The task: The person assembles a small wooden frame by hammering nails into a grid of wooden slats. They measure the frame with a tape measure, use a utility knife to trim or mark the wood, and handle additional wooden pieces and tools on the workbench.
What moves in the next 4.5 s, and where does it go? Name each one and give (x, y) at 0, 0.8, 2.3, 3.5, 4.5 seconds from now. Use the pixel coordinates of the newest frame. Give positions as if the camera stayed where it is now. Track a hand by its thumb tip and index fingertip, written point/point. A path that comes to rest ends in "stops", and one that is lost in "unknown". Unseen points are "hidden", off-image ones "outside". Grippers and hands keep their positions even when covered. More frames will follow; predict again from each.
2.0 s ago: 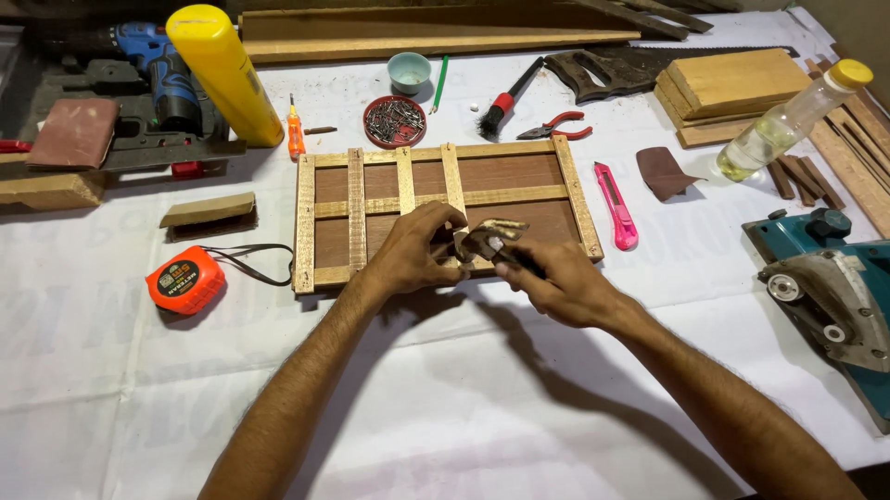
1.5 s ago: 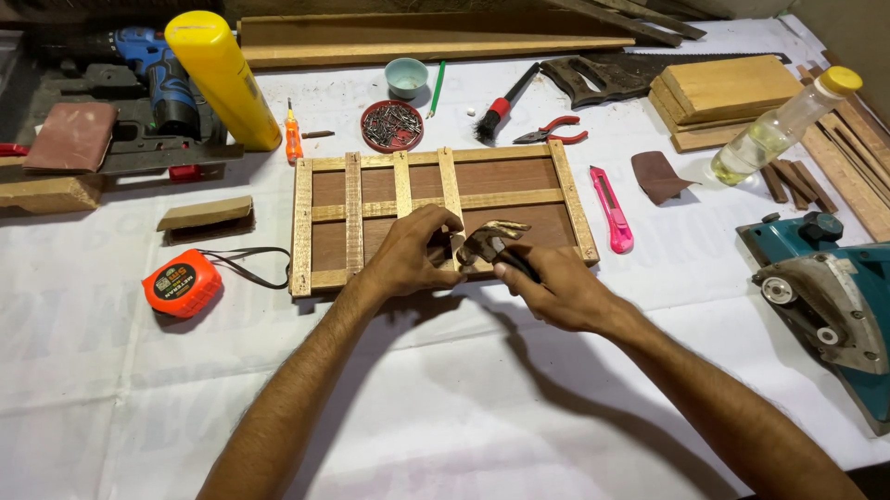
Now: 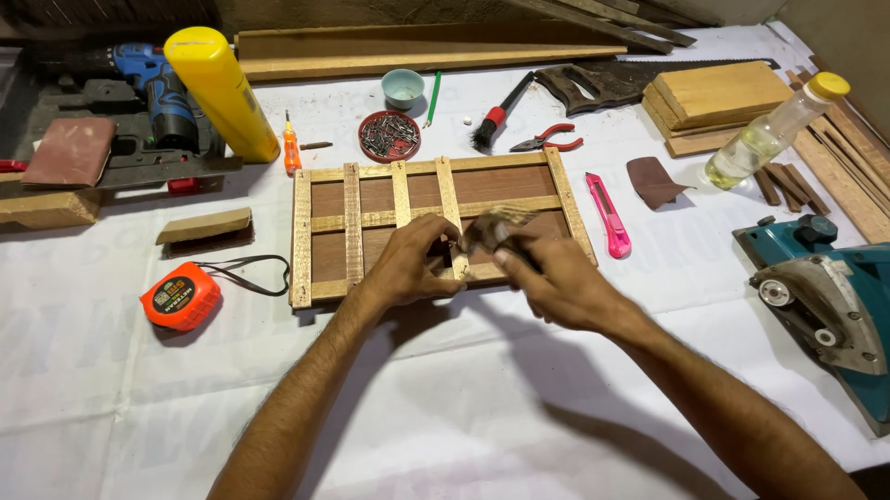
claw hammer with black handle: (515, 247) (517, 249) hidden (663, 303) (663, 303)
pink utility knife: (608, 215) (608, 215) (605, 224) (404, 139) (407, 159)
left hand: (461, 285)/(455, 245) (463, 287)/(456, 243) (592, 245)/(604, 229) (396, 131)/(417, 108) (421, 161)/(424, 138)
right hand: (501, 257)/(511, 278) (507, 252)/(520, 285) (619, 246)/(640, 226) (438, 168)/(422, 172) (439, 179)/(421, 178)

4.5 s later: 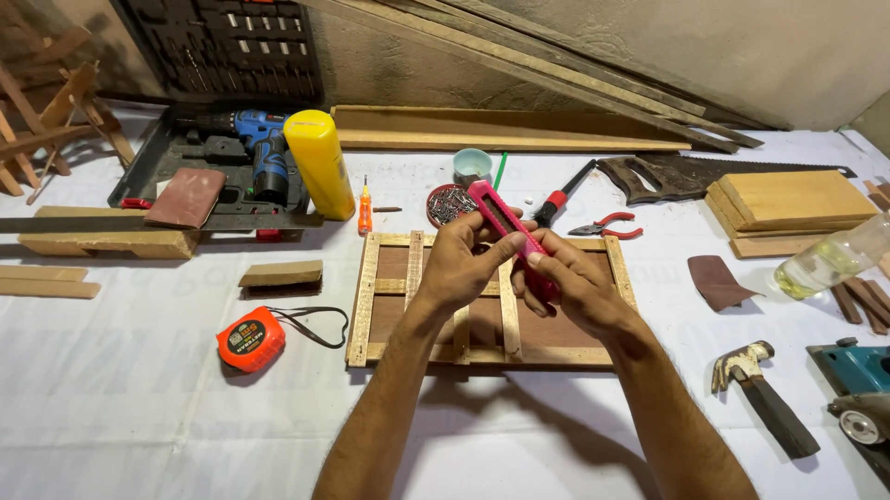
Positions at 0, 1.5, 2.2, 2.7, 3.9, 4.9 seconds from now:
pink utility knife: (512, 236) (499, 206) (505, 211) (483, 256) (478, 296) (480, 276)
left hand: (520, 237)/(521, 217) (488, 227)/(498, 237) (496, 230)/(494, 228) (483, 273)/(471, 251) (474, 309)/(464, 293) (472, 291)/(461, 278)
right hand: (534, 254)/(515, 251) (547, 258)/(542, 233) (519, 267)/(542, 171) (520, 307)/(531, 232) (490, 353)/(507, 291) (496, 337)/(507, 274)

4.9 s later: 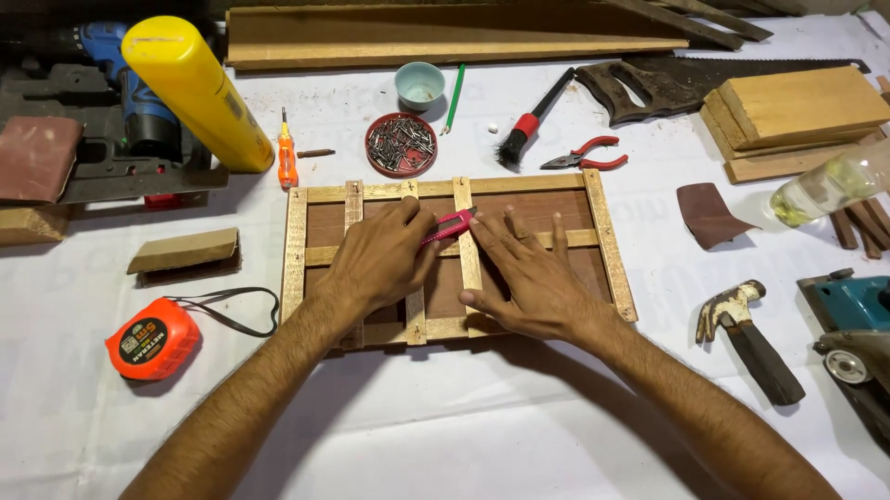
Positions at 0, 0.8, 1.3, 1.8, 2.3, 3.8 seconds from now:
pink utility knife: (442, 229) (450, 286) (440, 235) (450, 265) (453, 252) (541, 192)
left hand: (435, 246)/(422, 230) (444, 303)/(429, 290) (431, 251)/(419, 236) (446, 284)/(424, 267) (442, 269)/(431, 255) (526, 267)/(496, 176)
right hand: (465, 300)/(476, 221) (474, 361)/(481, 274) (462, 309)/(472, 227) (472, 343)/(481, 257) (474, 325)/(483, 245) (560, 166)/(528, 174)

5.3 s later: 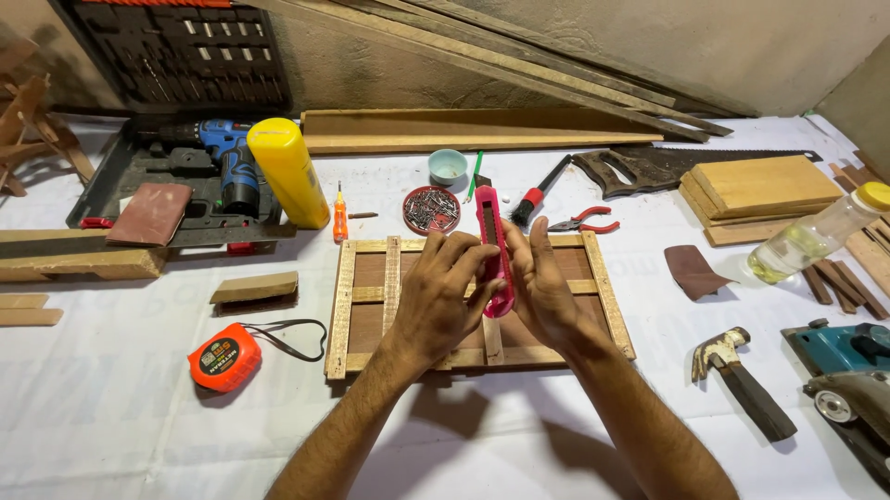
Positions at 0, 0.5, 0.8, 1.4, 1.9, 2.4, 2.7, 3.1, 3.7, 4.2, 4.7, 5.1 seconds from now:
claw hammer with black handle: (740, 382) (740, 382) (740, 382) (740, 382) (740, 382) (729, 360) (742, 343) (662, 277) (492, 275) (468, 270) (465, 270) (515, 278)
pink utility knife: (494, 250) (506, 256) (545, 268) (646, 280) (658, 303) (645, 284) (655, 289) stops
left hand: (504, 285)/(491, 254) (518, 284)/(509, 258) (554, 291)/(549, 271) (667, 285)/(646, 286) (656, 298)/(645, 280) (674, 330)/(657, 307) (673, 319)/(663, 291) (524, 282)/(517, 259) (446, 326)/(435, 270) (447, 325)/(435, 268) (446, 326)/(435, 266) (446, 321)/(441, 264)
right hand: (549, 225)/(481, 219) (526, 273)/(501, 246) (565, 286)/(539, 255) (672, 290)/(657, 291) (673, 309)/(681, 305) (713, 371)/(732, 339) (718, 342)/(738, 341) (634, 285)/(629, 279) (486, 286)/(487, 274) (470, 283)/(469, 275) (462, 283)/(465, 278) (507, 291)/(512, 274)

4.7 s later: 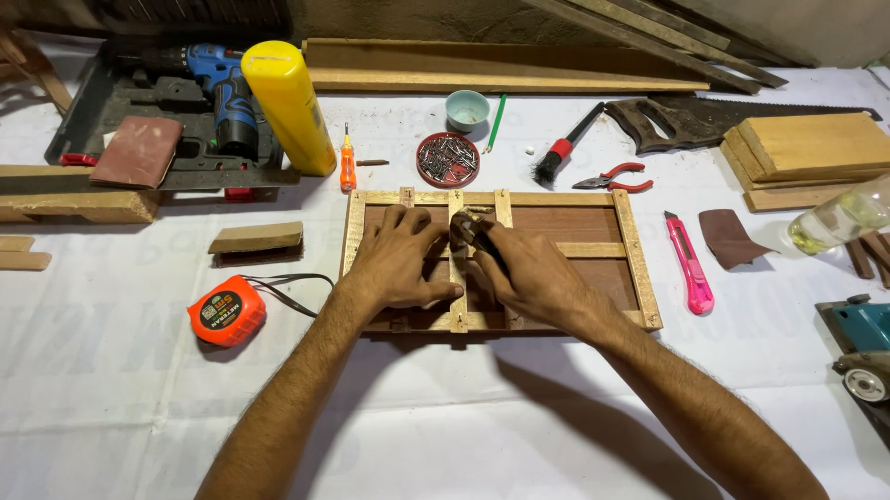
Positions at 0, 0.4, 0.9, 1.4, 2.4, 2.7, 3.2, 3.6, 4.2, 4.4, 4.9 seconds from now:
claw hammer with black handle: (485, 242) (545, 254) (777, 322) (766, 344) (750, 331) stops
pink utility knife: (688, 264) (688, 264) (688, 264) (688, 264) (580, 222) (520, 240) (526, 235) (545, 269) (535, 247) (531, 243) (533, 270)
left hand: (456, 296)/(446, 228) (456, 290)/(452, 225) (646, 300)/(669, 257) (663, 306)/(668, 271) (543, 233)/(533, 228) (509, 231)/(509, 238) (512, 230)/(510, 229) (500, 305)/(478, 255) (514, 330)/(489, 250) (516, 343)/(486, 248) (513, 371)/(482, 277)
right hand: (479, 253)/(481, 246) (529, 264)/(535, 242) (731, 320)/(738, 274) (728, 319)/(739, 298) (601, 238)/(582, 225) (537, 255)/(517, 247) (552, 230)/(519, 220) (561, 287)/(547, 257) (547, 263)/(534, 239) (542, 258)/(531, 235) (542, 286)/(530, 261)

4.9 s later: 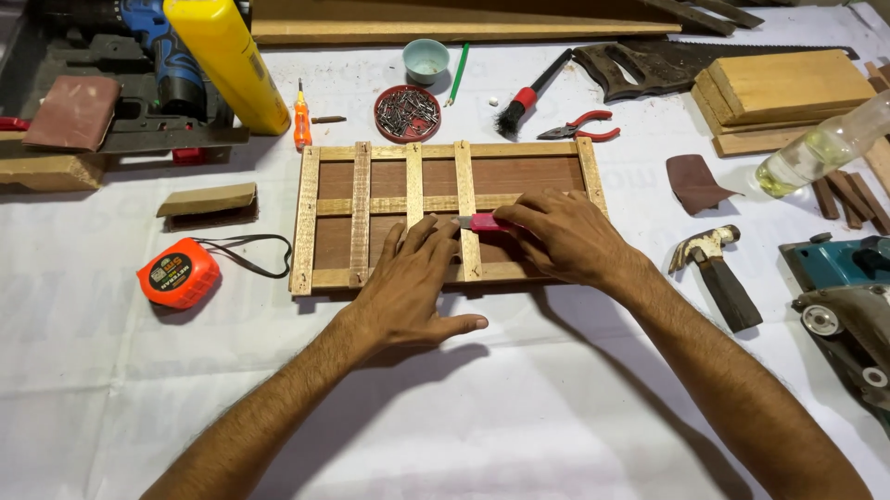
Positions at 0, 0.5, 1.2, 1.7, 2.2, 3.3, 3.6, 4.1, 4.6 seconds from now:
pink utility knife: (503, 224) (507, 200) (506, 202) (497, 198) (493, 179) (494, 121) (468, 118) (463, 121) (461, 131)
left hand: (482, 325)/(450, 232) (490, 271)/(452, 210) (495, 264)/(461, 206) (489, 258)/(455, 195) (485, 234)/(452, 175) (487, 103)/(498, 110) (474, 113)/(476, 118) (467, 116)/(467, 125) (467, 121)/(463, 128)
right hand: (513, 240)/(501, 214) (523, 215)/(507, 191) (516, 218)/(503, 193) (513, 219)/(498, 190) (499, 197)/(490, 170) (515, 134)/(497, 91) (500, 134)/(477, 97) (489, 136)/(473, 122) (485, 136)/(472, 137)

